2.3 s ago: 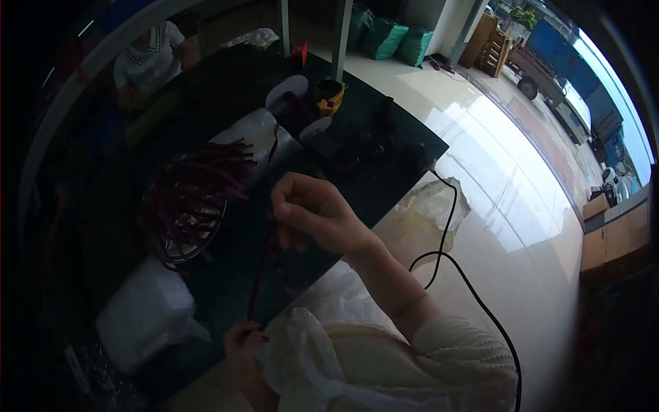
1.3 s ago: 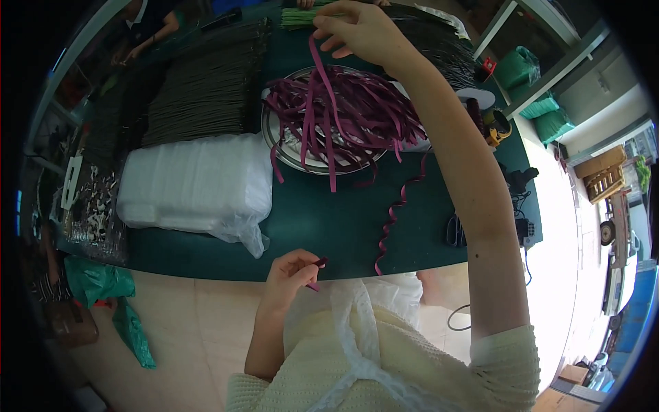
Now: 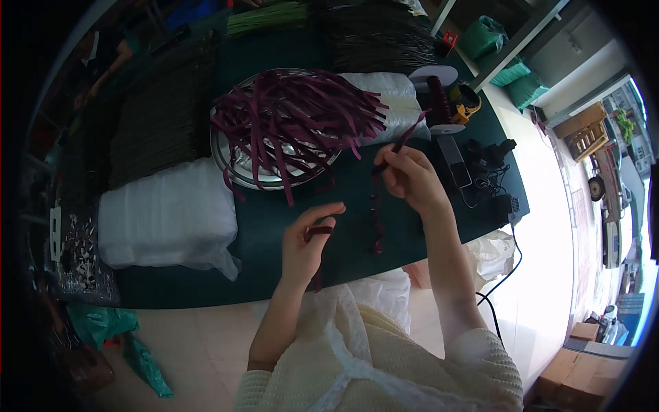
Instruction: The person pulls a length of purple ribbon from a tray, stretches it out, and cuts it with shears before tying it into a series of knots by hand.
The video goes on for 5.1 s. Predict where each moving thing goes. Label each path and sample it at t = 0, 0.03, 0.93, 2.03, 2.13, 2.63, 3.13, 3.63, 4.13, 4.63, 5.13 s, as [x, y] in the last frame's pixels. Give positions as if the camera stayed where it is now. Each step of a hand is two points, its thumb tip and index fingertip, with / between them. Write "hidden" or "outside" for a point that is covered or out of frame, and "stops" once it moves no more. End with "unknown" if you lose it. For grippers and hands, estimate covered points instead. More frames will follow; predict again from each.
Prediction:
long purple ribbon: [384, 165] [379, 172] [342, 212] [305, 218] [310, 220] [278, 236] [261, 235] [235, 239] [248, 239] [256, 242] [256, 242]
cut purple ribbon strip: [317, 232] [323, 223] [330, 256] [305, 250] [306, 249] [303, 276] [308, 233] [290, 229] [304, 263] [307, 260] [308, 257]
left hand: [332, 227]/[340, 214] [335, 221]/[342, 205] [336, 253]/[341, 247] [318, 250]/[319, 244] [315, 248]/[315, 243] [296, 223]/[303, 212] [298, 225]/[314, 219] [293, 228]/[303, 196] [291, 232]/[307, 208] [303, 242]/[319, 215] [307, 245]/[326, 222]
right hand: [392, 150]/[382, 159] [383, 160]/[373, 169] [373, 220]/[347, 237] [318, 232]/[303, 219] [317, 232]/[307, 227] [324, 232]/[325, 237] [321, 231]/[317, 232] [310, 234]/[307, 230] [314, 236]/[312, 236] stops

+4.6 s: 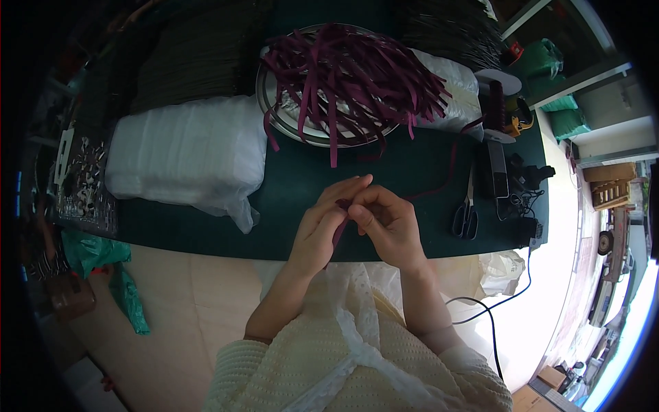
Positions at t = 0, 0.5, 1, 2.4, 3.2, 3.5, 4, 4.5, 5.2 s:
long purple ribbon: [347, 205] [348, 205] [348, 203] [347, 181] [341, 191] [340, 195] [341, 199] [345, 210] [348, 210]
cut purple ribbon strip: [339, 230] [341, 226] [341, 228] [301, 165] [310, 192] [309, 197] [307, 198] [304, 212] [302, 218]
left hand: [339, 209]/[364, 185] [344, 214]/[370, 194] [347, 204]/[366, 183] [205, 131]/[246, 102] [224, 176]/[235, 172] [224, 182]/[233, 179] [211, 181]/[219, 178] [186, 198]/[205, 213] [166, 223]/[189, 247]
right hand: [352, 210]/[354, 208] [353, 211]/[353, 207] [352, 211]/[353, 207] [388, 208]/[383, 210] [375, 198]/[370, 197] [374, 197]/[369, 199] [381, 200]/[376, 199] stops

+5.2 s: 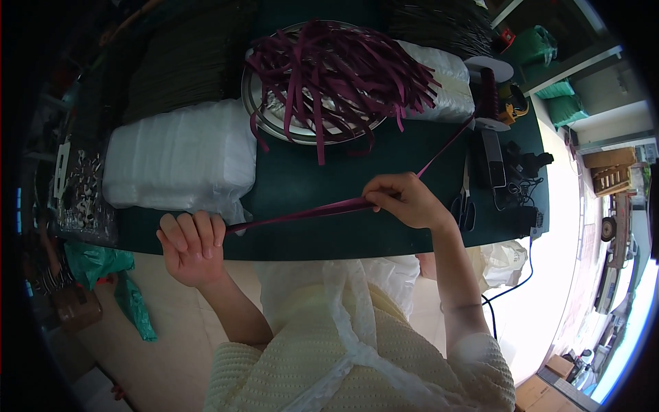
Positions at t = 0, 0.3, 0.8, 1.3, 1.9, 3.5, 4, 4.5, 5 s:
long purple ribbon: [335, 207] [335, 206] [334, 209] [330, 189] [331, 187] [333, 193] [334, 190] [328, 189] [312, 188]
cut purple ribbon strip: [288, 217] [287, 218] [286, 217] [290, 194] [291, 192] [293, 201] [294, 195] [292, 195] [282, 192]
left hand: [156, 230]/[179, 252] [153, 227]/[175, 247] [151, 225]/[169, 245] [170, 203]/[175, 197] [181, 199]/[186, 196] [167, 210]/[177, 216] [169, 205]/[176, 210] [168, 208]/[178, 213] [184, 206]/[204, 187]
right hand: [370, 197]/[366, 197] [374, 196]/[368, 195] [375, 209]/[375, 205] [380, 195]/[380, 190] [385, 190]/[385, 181] [384, 192]/[381, 185] [387, 190]/[384, 179] [385, 188]/[380, 180] [396, 184]/[396, 177]

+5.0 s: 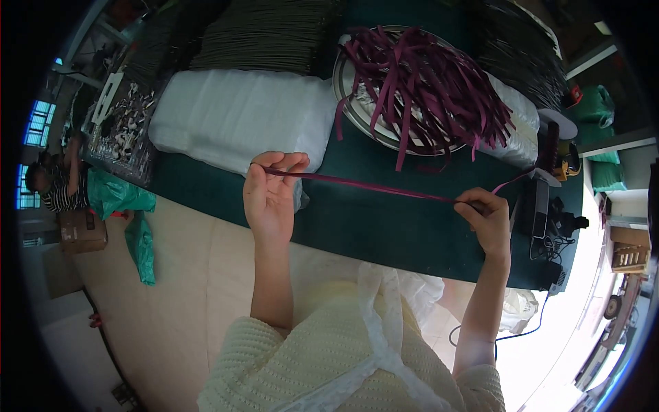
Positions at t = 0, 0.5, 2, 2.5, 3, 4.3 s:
dark-handled shears: [518, 235] [518, 235] [518, 235] [518, 235] [518, 235] [441, 261]
long purple ribbon: [386, 190] [389, 190] [489, 196] [489, 199] [461, 197] [462, 194]
cut purple ribbon strip: [355, 184] [356, 184] [356, 203] [353, 202] [345, 201] [342, 202]
left hand: [248, 168]/[277, 155] [243, 169]/[267, 157] [428, 209]/[431, 229] [422, 220]/[421, 233] [409, 221]/[406, 225] [402, 217]/[401, 224]
right hand: [456, 208]/[458, 201] [453, 205]/[454, 200] [441, 233]/[437, 227] [442, 235]/[436, 224] [485, 238]/[493, 226] [431, 293]/[421, 259]

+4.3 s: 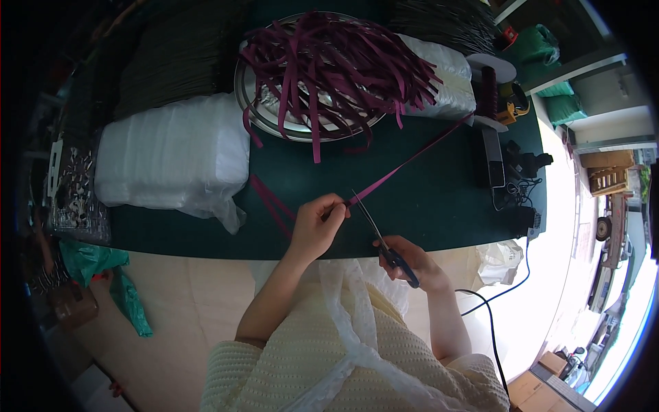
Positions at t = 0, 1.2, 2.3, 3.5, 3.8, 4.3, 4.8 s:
dark-handled shears: [384, 245] [377, 242] [451, 212] stops
long purple ribbon: [402, 166] [402, 171] [424, 140] stops
cut purple ribbon strip: [280, 209] [281, 212] [283, 209] [297, 219] stops
left hand: [343, 207]/[345, 214] [345, 211]/[353, 214] [353, 209]/[360, 216] [364, 222]/[367, 222] [364, 220]/[366, 221] [364, 222]/[366, 221] [345, 208]/[350, 208]
right hand: [393, 276]/[376, 242] [392, 259]/[368, 243] [451, 228]/[456, 221] [375, 225]/[377, 222] [373, 228]/[376, 225] [373, 228]/[375, 225] [368, 234]/[370, 232]

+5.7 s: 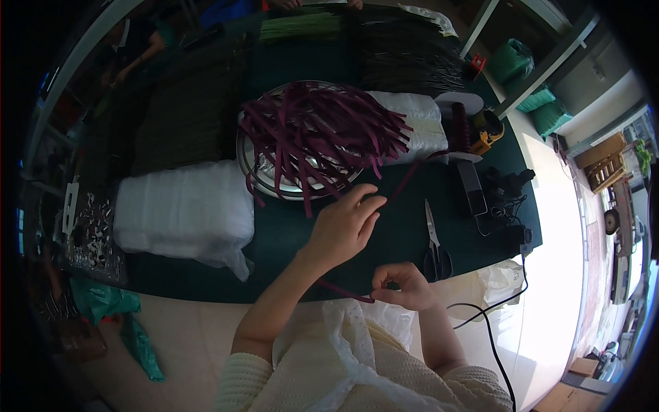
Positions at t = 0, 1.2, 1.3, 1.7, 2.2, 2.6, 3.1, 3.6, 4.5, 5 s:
purple ribbon spool with white ends: [460, 127] [460, 127] [460, 127] [460, 127] [460, 127] [460, 127] [455, 123] [441, 168] [403, 268] [419, 282]
long purple ribbon: [404, 181] [404, 204] [399, 203] [398, 209] [396, 204] [408, 196] [406, 218] [384, 206] [317, 235] [298, 254]
cut purple ribbon strip: [342, 291] [364, 262] [370, 244] [370, 244] [366, 245] [363, 250] [360, 265] [345, 272] [254, 210] [250, 222]
left hand: [362, 211]/[368, 194] [359, 253]/[361, 245] [362, 249]/[364, 240] [365, 251]/[368, 239] [355, 254]/[361, 227] [356, 253]/[361, 224] [363, 263]/[378, 252] [374, 237]/[375, 185] [270, 232]/[273, 227] [240, 227]/[242, 226]
right hand: [375, 298]/[378, 295] [377, 252]/[382, 250] [384, 245]/[390, 244] [375, 248]/[379, 246] [370, 254]/[372, 251] [393, 234]/[394, 225] [453, 141]/[461, 133] [469, 207]/[437, 153] [437, 277]/[411, 261] [449, 277]/[417, 259]

